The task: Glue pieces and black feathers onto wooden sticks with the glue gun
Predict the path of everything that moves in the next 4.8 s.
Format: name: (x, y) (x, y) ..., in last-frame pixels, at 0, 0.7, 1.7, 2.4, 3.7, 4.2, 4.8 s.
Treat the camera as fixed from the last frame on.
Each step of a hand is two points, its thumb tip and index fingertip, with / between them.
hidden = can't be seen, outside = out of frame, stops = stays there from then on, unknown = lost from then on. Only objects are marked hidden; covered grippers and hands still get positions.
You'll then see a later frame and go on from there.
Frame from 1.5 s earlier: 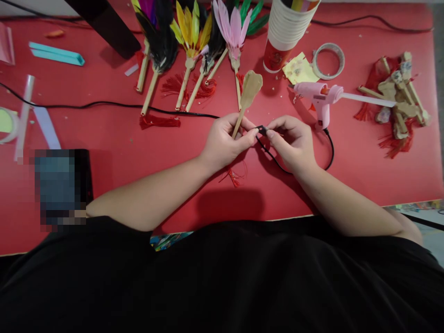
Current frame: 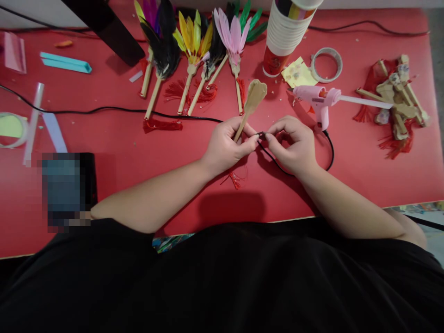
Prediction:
wooden paddle stick with red tassel: (248, 110) (250, 112) (248, 112) (248, 113) (248, 113) (249, 116) (250, 120)
small metal razor blade: (262, 136) (265, 138) (265, 137) (264, 138) (264, 138) (267, 138) (279, 128)
left hand: (266, 140)/(248, 140) (260, 143)/(248, 141) (261, 142)/(248, 141) (261, 143)/(248, 140) (260, 143)/(247, 140) (262, 141)/(252, 139) (260, 138)/(260, 134)
right hand: (259, 136)/(266, 140) (296, 108)/(294, 118) (293, 123)/(289, 129) (301, 110)/(298, 130) (297, 110)/(294, 125) (269, 130)/(265, 136) (276, 125)/(276, 122)

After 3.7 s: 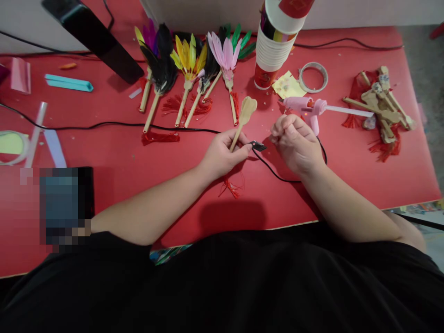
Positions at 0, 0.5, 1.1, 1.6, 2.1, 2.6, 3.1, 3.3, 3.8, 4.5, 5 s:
wooden paddle stick with red tassel: (241, 123) (243, 127) (244, 130) (249, 135) (251, 135) (257, 144) (257, 140) stops
small metal razor blade: (258, 146) (261, 146) (271, 137) (268, 132) (271, 133) (269, 131) (272, 131) (271, 132) (271, 130) stops
left hand: (254, 151)/(242, 149) (256, 149)/(247, 148) (254, 146)/(254, 142) (254, 154)/(256, 150) (247, 149)/(255, 150) (249, 154)/(256, 156) stops
right hand: (285, 121)/(285, 134) (261, 139)/(259, 144) (267, 134)/(268, 131) (266, 128)/(271, 124) (268, 127)/(279, 125) (259, 137)/(266, 130) (266, 135)/(268, 130) (266, 134)/(268, 130) (264, 138)/(267, 126) (262, 137)/(268, 134) (267, 132)/(271, 130)

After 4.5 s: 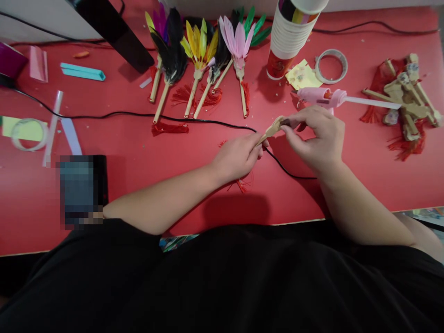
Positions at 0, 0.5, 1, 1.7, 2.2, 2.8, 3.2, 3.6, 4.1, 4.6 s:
small metal razor blade: (286, 123) (286, 121) (283, 121) (287, 117) (278, 123) (284, 120) (276, 122) (299, 110) (288, 112) (277, 120)
right hand: (274, 130)/(280, 127) (279, 125)/(283, 123) (277, 125)/(279, 125) (283, 120)/(283, 119) (274, 127)/(272, 126) (279, 123)/(279, 122) (274, 126)/(271, 126) (289, 113)/(291, 112) (281, 115)/(284, 116) (270, 124)/(272, 125)

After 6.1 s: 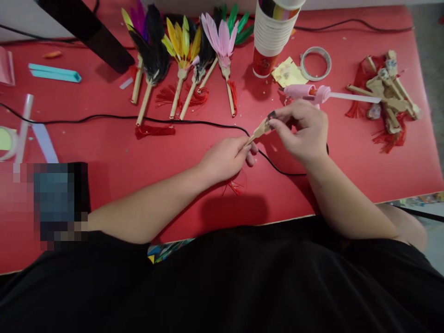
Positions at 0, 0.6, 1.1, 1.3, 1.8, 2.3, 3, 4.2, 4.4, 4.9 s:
small metal razor blade: (271, 116) (284, 109) (287, 105) (276, 115) (281, 111) (274, 116) (269, 118) (267, 114) stops
right hand: (267, 120)/(269, 119) (276, 113)/(279, 115) (278, 109)/(281, 111) (270, 118)/(272, 120) (272, 116)/(275, 117) (269, 118)/(274, 121) (263, 123)/(268, 122) (261, 124)/(267, 124) (269, 118)/(274, 124) (290, 105)/(291, 122)

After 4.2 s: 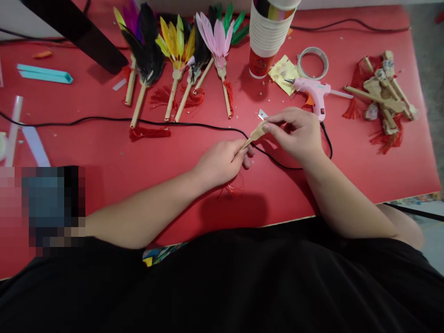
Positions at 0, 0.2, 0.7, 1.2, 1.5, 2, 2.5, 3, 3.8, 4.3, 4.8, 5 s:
wooden paddle stick with red tassel: (253, 137) (254, 138) (252, 135) (252, 135) (251, 145) (254, 142) (253, 142) (257, 141) (253, 138) (252, 131) (246, 124) (250, 128)
left hand: (244, 151)/(251, 157) (244, 151)/(251, 158) (244, 150)/(251, 157) (245, 150)/(251, 156) (246, 153)/(252, 160) (246, 153)/(252, 160) (246, 154)/(251, 161) (246, 153)/(250, 162) (246, 150)/(251, 159) (247, 148)/(251, 155) (247, 132)/(250, 146) (251, 136)/(253, 143)
right hand: (258, 126)/(264, 125) (266, 119)/(271, 125) (287, 107)/(288, 124) (271, 115)/(282, 103) (251, 135)/(261, 135) (255, 133)/(262, 136) (263, 132)/(259, 129) (273, 126)/(274, 128) (269, 122)/(276, 125) (265, 125)/(276, 133) (252, 165)/(253, 164) (257, 158)/(259, 161)

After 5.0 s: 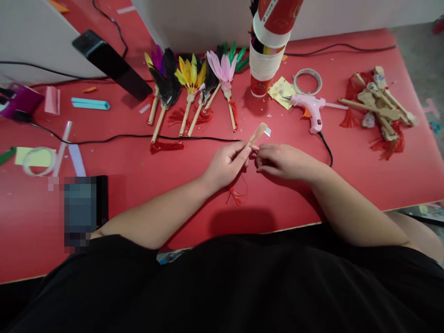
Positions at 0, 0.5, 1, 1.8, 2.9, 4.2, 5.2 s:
wooden paddle stick with red tassel: (253, 139) (255, 144) (254, 147) (255, 144) (255, 143) (257, 143) (258, 148)
left hand: (254, 146)/(256, 152) (255, 151)/(258, 152) (257, 154)/(258, 154) (259, 151)/(257, 154) (259, 150)/(258, 154) (260, 152)/(259, 155) (259, 155)/(260, 157)
right hand: (261, 166)/(262, 169) (273, 134)/(276, 134) (271, 134)/(269, 136) (268, 133)/(277, 130) (262, 134)/(272, 139) (259, 136)/(270, 143) (278, 118)/(283, 128)

